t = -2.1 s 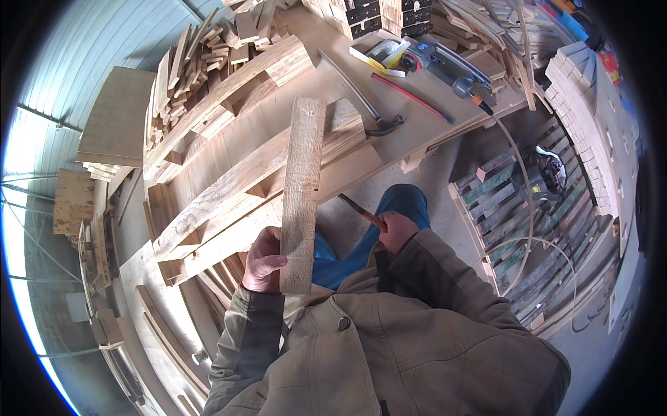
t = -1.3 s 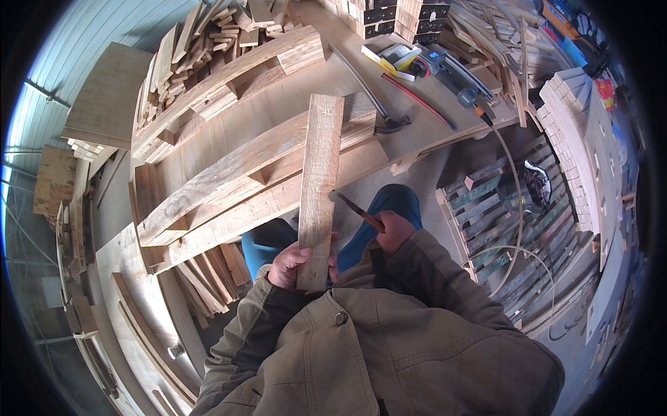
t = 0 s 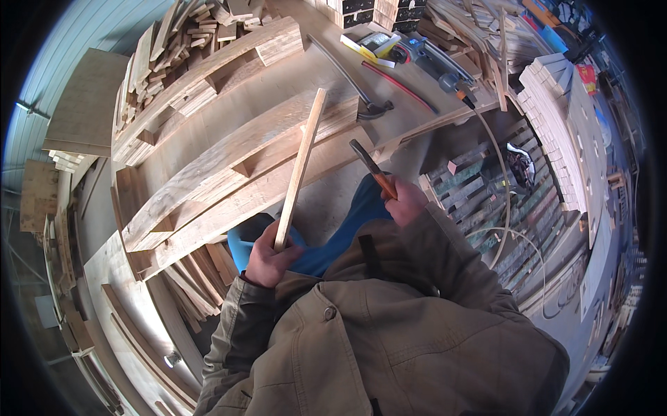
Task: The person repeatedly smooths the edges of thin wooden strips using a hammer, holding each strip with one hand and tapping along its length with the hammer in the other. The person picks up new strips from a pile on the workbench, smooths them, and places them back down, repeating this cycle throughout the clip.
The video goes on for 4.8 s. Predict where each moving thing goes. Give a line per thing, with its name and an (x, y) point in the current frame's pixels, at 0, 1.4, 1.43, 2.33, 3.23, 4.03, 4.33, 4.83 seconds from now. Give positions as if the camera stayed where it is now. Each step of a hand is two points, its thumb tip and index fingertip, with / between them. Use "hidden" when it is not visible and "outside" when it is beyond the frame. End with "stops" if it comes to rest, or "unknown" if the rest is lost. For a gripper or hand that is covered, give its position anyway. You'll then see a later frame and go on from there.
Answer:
notched wooden strip: (300, 167) (295, 169) (295, 169) (295, 169) (306, 170) (309, 151) (311, 159) (308, 179)
orange-handled pliers: (375, 172) (362, 138) (362, 138) (361, 138) (372, 147) (357, 138) (360, 143) (375, 152)
left hand: (301, 251)/(292, 221) (281, 248)/(276, 216) (281, 248)/(276, 216) (280, 247)/(275, 215) (279, 248)/(276, 212) (287, 238)/(288, 203) (295, 246)/(292, 209) (283, 257)/(281, 220)
right hand: (390, 200)/(384, 185) (394, 154)/(387, 140) (393, 154)/(387, 140) (393, 154)/(385, 142) (378, 168)/(384, 156) (352, 168)/(359, 164) (358, 171)/(366, 165) (393, 169)/(397, 156)

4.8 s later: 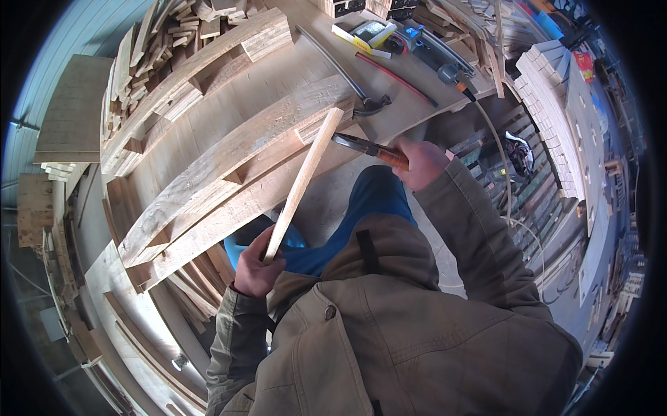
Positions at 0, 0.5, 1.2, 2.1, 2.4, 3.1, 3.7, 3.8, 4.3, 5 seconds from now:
notched wooden strip: (303, 182) (310, 170) (322, 167) (307, 171) (299, 171) (279, 169) (249, 187) (237, 197) (214, 222) (250, 231)
orange-handled pliers: (373, 151) (356, 159) (348, 151) (349, 145) (358, 158) (346, 186) (350, 184) (354, 183) (358, 183) (353, 165)
left hand: (283, 264)/(278, 226) (298, 256)/(292, 220) (310, 254)/(305, 219) (302, 258)/(302, 233) (303, 269)/(304, 233) (294, 268)/(294, 229) (258, 250)/(278, 224) (245, 246)/(266, 223) (238, 213)/(249, 201) (305, 228)/(310, 227)
right hand: (392, 168)/(396, 154) (352, 186)/(347, 180) (328, 175)/(323, 179) (344, 182)/(348, 170) (354, 195)/(352, 182) (367, 203)/(358, 186) (369, 205)/(358, 187) (370, 205)/(360, 188) (373, 207)/(364, 189) (341, 212)/(342, 194)

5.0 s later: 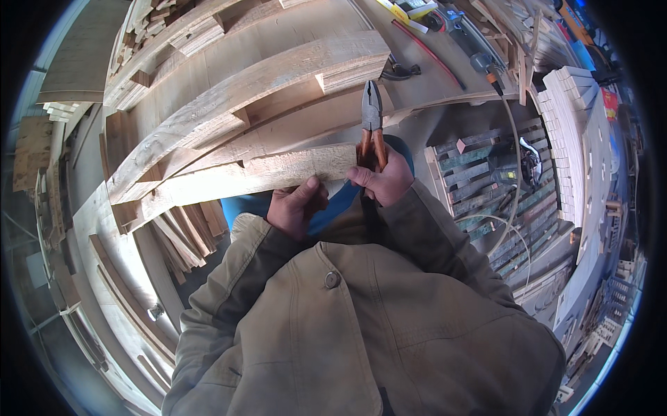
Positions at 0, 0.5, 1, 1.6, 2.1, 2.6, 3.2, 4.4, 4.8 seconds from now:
notched wooden strip: (250, 176) (282, 173) (314, 192) (307, 165) (333, 136) (345, 132) stops
orange-handled pliers: (372, 125) (390, 124) (376, 136) (381, 139) (371, 137) (366, 136) (362, 131) (366, 130) (369, 131)
left hand: (310, 181)/(315, 181) (309, 208)/(305, 188) (277, 222)/(275, 209) (276, 210)/(272, 194) (309, 190)/(302, 151) (319, 191)/(312, 152) (320, 197)/(315, 155) (317, 199)/(322, 159) (315, 198)/(323, 161)
right hand: (351, 171)/(354, 154) (370, 164)/(372, 146) (367, 173)/(367, 152) (370, 172)/(369, 158) (360, 181)/(354, 153) (347, 176)/(346, 153) (333, 163)/(339, 146) (340, 171)/(346, 158) (345, 175)/(351, 154)

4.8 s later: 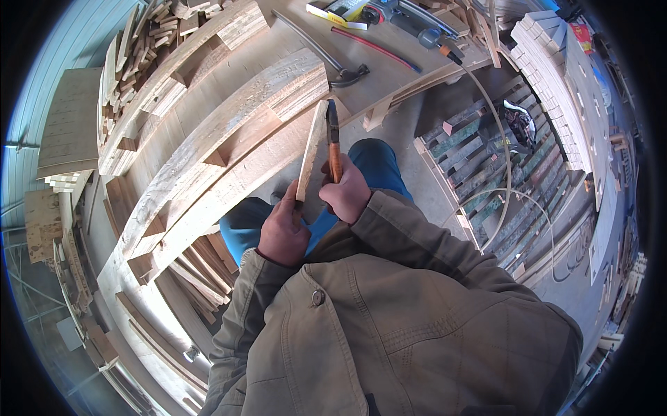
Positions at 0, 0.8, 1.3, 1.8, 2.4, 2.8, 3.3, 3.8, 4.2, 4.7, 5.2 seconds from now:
notched wooden strip: (311, 151) (258, 170) (261, 178) (258, 182) (253, 187) (248, 191) (162, 157) (133, 193) (121, 184) (132, 121) (161, 119)
orange-handled pliers: (333, 142) (362, 148) (353, 157) (335, 174) (338, 166) (336, 182) (351, 174) (353, 169) (357, 168) stops
left hand: (299, 219)/(298, 183) (256, 238)/(255, 212) (261, 244)/(257, 208) (259, 246)/(255, 210) (258, 249)/(251, 212) (256, 254)/(244, 216) (189, 225)/(169, 196) (170, 212)/(158, 187) (153, 201)/(148, 174) (151, 133)/(154, 139) (109, 145)/(127, 133)
right hand: (321, 190)/(323, 170) (361, 194)/(360, 177) (363, 192)/(356, 177) (361, 193)/(347, 177) (360, 189)/(346, 172) (359, 205)/(344, 187) (367, 204)/(352, 191) (371, 201)/(354, 186) (372, 199)/(355, 181) (372, 196)/(356, 181) (373, 193)/(357, 179)

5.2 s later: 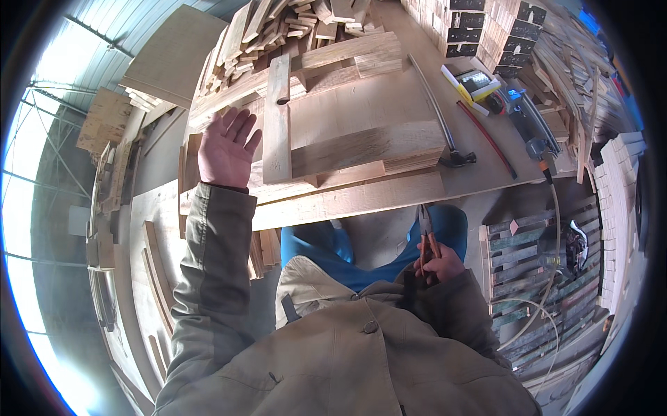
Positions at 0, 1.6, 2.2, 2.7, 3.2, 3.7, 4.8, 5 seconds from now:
notched wooden strip: (277, 114) (277, 114) (277, 114) (277, 114) (274, 115) (247, 101) (233, 35) (233, 35)
left hand: (219, 116)/(238, 110) (238, 152)/(233, 135) (247, 172)/(243, 159) (278, 178)/(257, 161) (287, 176)/(260, 156) (213, 153)/(237, 147) (230, 61)/(232, 61) (206, 72)/(211, 70)

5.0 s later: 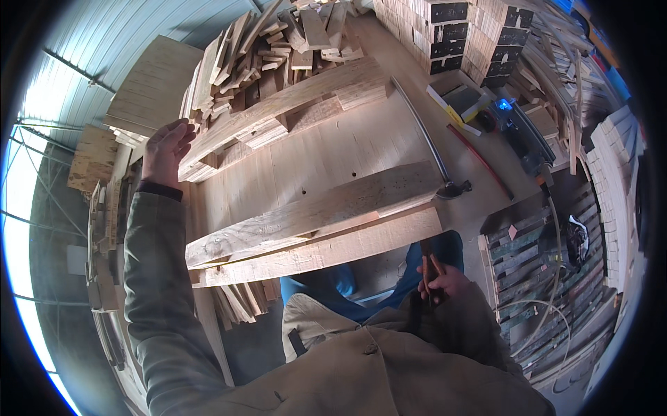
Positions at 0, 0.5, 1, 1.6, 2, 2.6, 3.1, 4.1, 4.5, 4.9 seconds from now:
orange-handled pliers: (429, 265) (435, 261) (438, 258) (439, 258) (438, 258) (437, 258) (438, 256) (439, 255) (438, 253) (436, 260)
plain wooden strip: (173, 231) (173, 231) (173, 231) (173, 231) (176, 231) (178, 227) (172, 251) (160, 250) (163, 232) (182, 203)
left hand: (180, 126)/(186, 121) (180, 212)/(181, 200) (204, 273)/(201, 264) (197, 274)/(186, 270) (195, 262)/(181, 256) (188, 257)/(187, 256) (179, 279)/(185, 278) (167, 272)/(180, 267) (177, 271)/(184, 262) (187, 254)/(191, 236)
right hand: (433, 286)/(420, 270) (438, 284)/(426, 267) (441, 281)/(431, 264) (442, 280)/(431, 263) (442, 279)/(432, 262) (440, 279)/(431, 264) (441, 277)/(431, 262) (442, 279)/(432, 262) (440, 279)/(431, 262) (437, 282)/(427, 268)

